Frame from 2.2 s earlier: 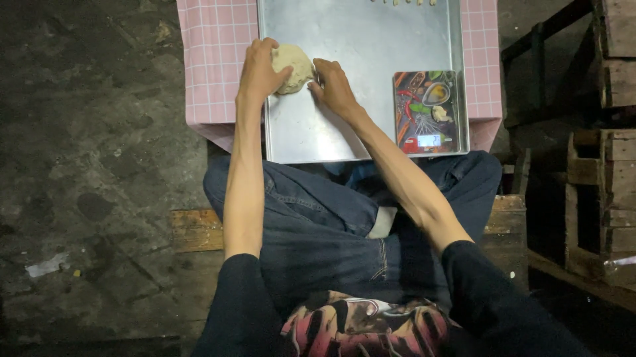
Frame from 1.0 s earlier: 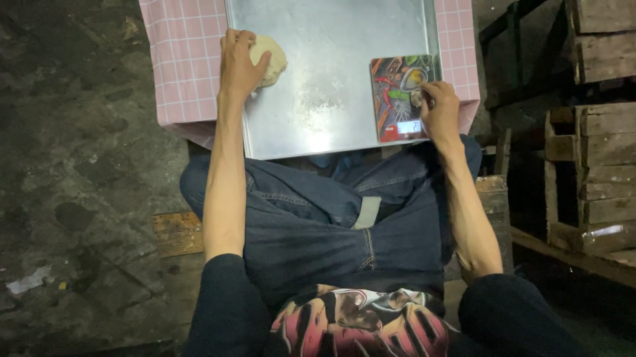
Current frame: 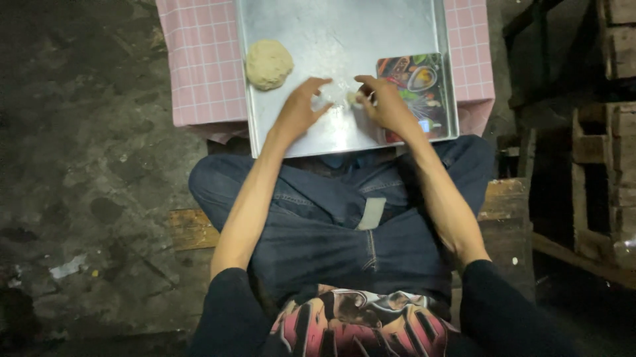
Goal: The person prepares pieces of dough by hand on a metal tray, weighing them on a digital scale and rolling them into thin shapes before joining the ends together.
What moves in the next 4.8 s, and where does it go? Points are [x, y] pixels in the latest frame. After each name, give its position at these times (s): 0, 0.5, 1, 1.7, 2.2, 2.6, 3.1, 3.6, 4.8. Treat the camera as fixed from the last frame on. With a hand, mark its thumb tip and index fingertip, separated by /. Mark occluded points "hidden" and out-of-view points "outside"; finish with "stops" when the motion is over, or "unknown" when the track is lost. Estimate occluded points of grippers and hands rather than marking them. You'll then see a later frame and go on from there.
small piece of pale dough: [355, 98] [326, 108] [327, 104] [326, 102] [328, 102] [327, 101] [328, 105] [329, 106] [327, 101]
left hand: [332, 106]/[332, 80] [324, 113]/[324, 110] [323, 108]/[324, 105] [319, 106]/[316, 107] [324, 107]/[323, 104] [324, 105]/[323, 103] [327, 112]/[326, 110] [328, 110]/[325, 102] [324, 108]/[322, 101]
right hand: [358, 97]/[353, 81] [336, 109]/[329, 104] [332, 109]/[328, 107] [330, 103]/[329, 102] [332, 107]/[329, 103] [328, 104]/[328, 104] [332, 113]/[328, 106] [332, 110]/[332, 99] [333, 108]/[332, 104]

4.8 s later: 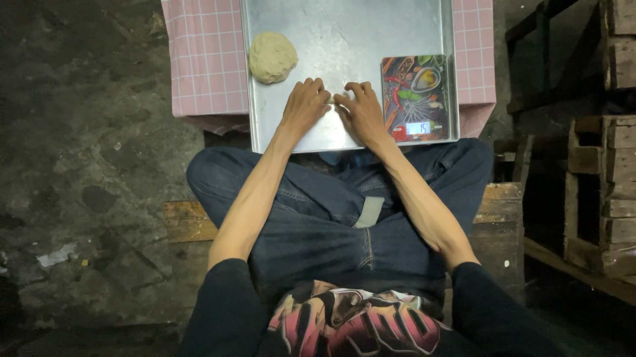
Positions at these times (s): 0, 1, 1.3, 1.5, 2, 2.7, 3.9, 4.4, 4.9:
small piece of pale dough: [332, 100] [335, 95] [338, 93] [340, 103] [336, 103] hidden [350, 104] [340, 108] [329, 84]
left hand: [328, 107]/[326, 99] [326, 97]/[326, 92] [332, 97]/[333, 94] [333, 103]/[332, 105] [336, 128]/[334, 108] [328, 87]/[326, 61] [345, 102]/[345, 101] [325, 67]/[321, 51] [241, 69]/[232, 65]
right hand: [338, 107]/[337, 103] [344, 97]/[341, 91] [341, 94]/[344, 95] [344, 102]/[344, 103] [344, 126]/[337, 106] [327, 82]/[331, 57] [352, 113]/[354, 102] [342, 131]/[342, 108] [307, 82]/[325, 56]

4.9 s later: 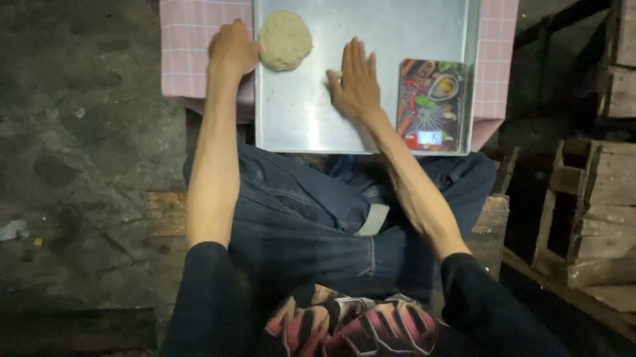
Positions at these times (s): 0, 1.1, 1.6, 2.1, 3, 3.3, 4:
small piece of pale dough: [350, 75] [356, 103] [356, 74] [356, 90] [356, 120] [354, 93] hidden
left hand: [252, 44]/[240, 38] [248, 32]/[253, 38] [246, 40]/[254, 43] [246, 43]/[255, 49] [248, 38]/[255, 39] [251, 46]/[256, 43] [247, 52]/[255, 55]
right hand: [328, 70]/[348, 43] [338, 133]/[350, 104] [325, 67]/[345, 39] unknown

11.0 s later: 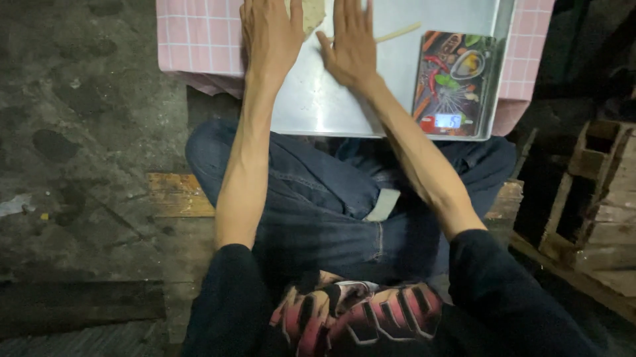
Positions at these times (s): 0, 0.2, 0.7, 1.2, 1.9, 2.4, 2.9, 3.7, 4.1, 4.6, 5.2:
small piece of pale dough: [379, 39] [370, 66] [361, 60] [362, 67] [377, 77] [380, 93] [381, 91] [383, 88] [386, 83] stops
left hand: outside [318, 22]/[314, 19] [321, 69]/[316, 65] [328, 62]/[324, 57] [357, 53]/[356, 46] [391, 74]/[390, 68] [393, 79]/[393, 70] [394, 84]/[395, 70] [387, 99]/[389, 77] [375, 90]/[382, 72] [383, 73]/[386, 80]
right hand: [318, 32]/outside [316, 84]/[331, 44] [408, 57]/[403, 45] [403, 66]/[401, 61] [400, 79]/[394, 66] [396, 79]/[395, 75] [393, 78]/[394, 71] [393, 80]/[392, 69] [399, 74]/[397, 67] [403, 75]/[400, 67] [402, 83]/[398, 72]

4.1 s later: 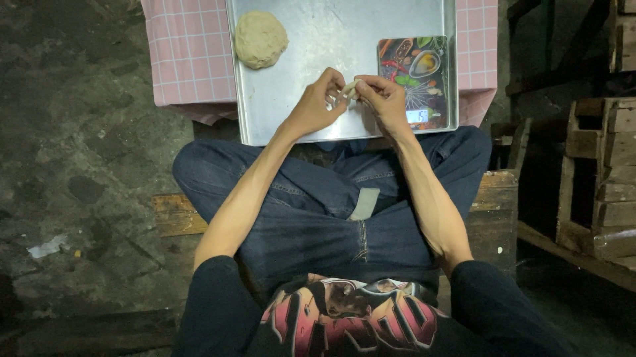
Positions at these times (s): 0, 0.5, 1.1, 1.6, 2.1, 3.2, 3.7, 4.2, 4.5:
left hand: [350, 105]/[348, 86] [340, 100]/[340, 82] [340, 82]/[345, 89] [334, 85]/[325, 85] [351, 100]/[346, 85] [335, 79]/[334, 74] [342, 104]/[344, 86] [345, 92]/[348, 84] [345, 83]/[345, 89]

